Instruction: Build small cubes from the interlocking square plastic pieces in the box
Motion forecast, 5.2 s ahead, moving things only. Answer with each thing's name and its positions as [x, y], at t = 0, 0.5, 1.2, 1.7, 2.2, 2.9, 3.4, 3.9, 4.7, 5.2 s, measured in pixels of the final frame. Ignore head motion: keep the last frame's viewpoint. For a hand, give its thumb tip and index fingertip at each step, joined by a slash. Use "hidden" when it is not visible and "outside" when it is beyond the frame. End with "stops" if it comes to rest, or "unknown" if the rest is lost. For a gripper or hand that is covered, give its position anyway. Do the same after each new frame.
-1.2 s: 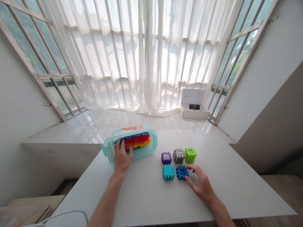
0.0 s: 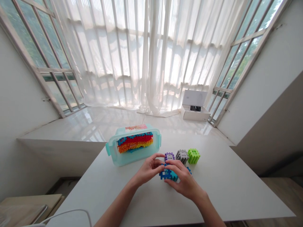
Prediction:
blue square interlocking piece: [165, 173] [167, 168] [177, 170] [193, 168] [192, 170] [190, 171] [187, 171] stops
left hand: [166, 167]/[166, 158] [167, 168]/[167, 160] [166, 167]/[165, 160] [164, 161]/[162, 158] [163, 161]/[162, 158] [162, 159]/[161, 157] [162, 160]/[161, 158] [161, 160]/[161, 158] [161, 159]/[160, 158] [144, 148]/[144, 146]
right hand: [167, 179]/[165, 170] [167, 176]/[166, 166] [175, 176]/[175, 167] [193, 173]/[194, 166] [192, 176]/[192, 168] [190, 178]/[189, 169] [188, 178]/[186, 169] [188, 178]/[186, 169] [192, 174]/[190, 168] [197, 172]/[195, 170]

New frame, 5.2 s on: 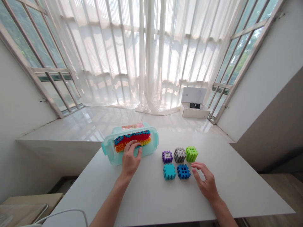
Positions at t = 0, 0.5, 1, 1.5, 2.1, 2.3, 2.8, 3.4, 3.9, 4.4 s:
blue square interlocking piece: hidden hidden [143, 146] [153, 153] [156, 158] [159, 160] [162, 165] [186, 170] stops
left hand: [140, 147]/[141, 145] [130, 144]/[125, 137] [143, 149]/[139, 147] [153, 153]/[151, 148] [155, 153]/[155, 153] [157, 156]/[156, 156] [161, 162]/[159, 161] [156, 157]/[156, 156] stops
right hand: [195, 170]/[192, 168] [195, 170]/[192, 169] [194, 170]/[191, 169] [195, 170]/[192, 169] [193, 170]/[190, 168] [171, 174]/[169, 163] [164, 172]/[162, 160] [186, 175]/[184, 166] stops

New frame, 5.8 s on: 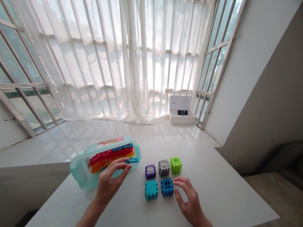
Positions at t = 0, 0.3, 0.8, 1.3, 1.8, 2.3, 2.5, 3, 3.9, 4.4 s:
blue square interlocking piece: [132, 161] [146, 172] [151, 188] [154, 185] [168, 182] [164, 185] [164, 186] [163, 186] [156, 182] [156, 182]
left hand: [130, 167]/[129, 168] [149, 169]/[143, 166] [159, 181]/[158, 177] [158, 182]/[159, 177] [152, 171]/[152, 172] [150, 170]/[150, 172] [151, 171]/[150, 172] [150, 170]/[150, 173] [117, 158]/[122, 152] [131, 166]/[135, 161]
right hand: [178, 191]/[174, 186] [176, 187]/[173, 180] [156, 195]/[159, 177] [159, 193]/[162, 175] [175, 189]/[174, 177] [171, 192]/[170, 180] [171, 192]/[170, 180] [172, 193]/[170, 181] [165, 168]/[161, 166] [161, 174]/[157, 169]

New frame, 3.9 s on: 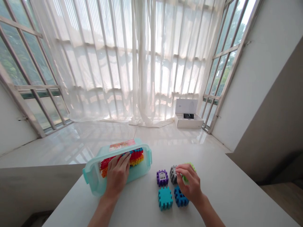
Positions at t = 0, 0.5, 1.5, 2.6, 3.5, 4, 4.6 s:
blue square interlocking piece: hidden [150, 165] [166, 178] [166, 181] stops
left hand: [128, 161]/[132, 155] [143, 170]/[147, 165] [159, 177]/[160, 168] [161, 180]/[163, 173] stops
right hand: [180, 173]/[175, 172] [176, 180]/[172, 175] [167, 187]/[168, 176] [165, 190]/[166, 175] [165, 191]/[165, 176] [165, 191]/[165, 176] [167, 190]/[167, 177]

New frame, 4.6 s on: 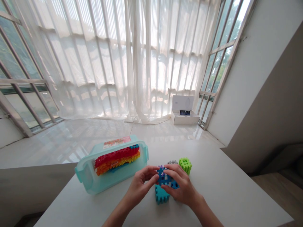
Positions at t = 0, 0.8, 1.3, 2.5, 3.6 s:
blue square interlocking piece: [164, 177] [190, 181] hidden [178, 188] [179, 188]
left hand: [159, 176]/[160, 171] [150, 166]/[150, 164] [151, 166]/[150, 163] [174, 199]/[176, 188] [178, 199]/[175, 188]
right hand: [164, 186]/[164, 172] [191, 188]/[189, 179] unknown

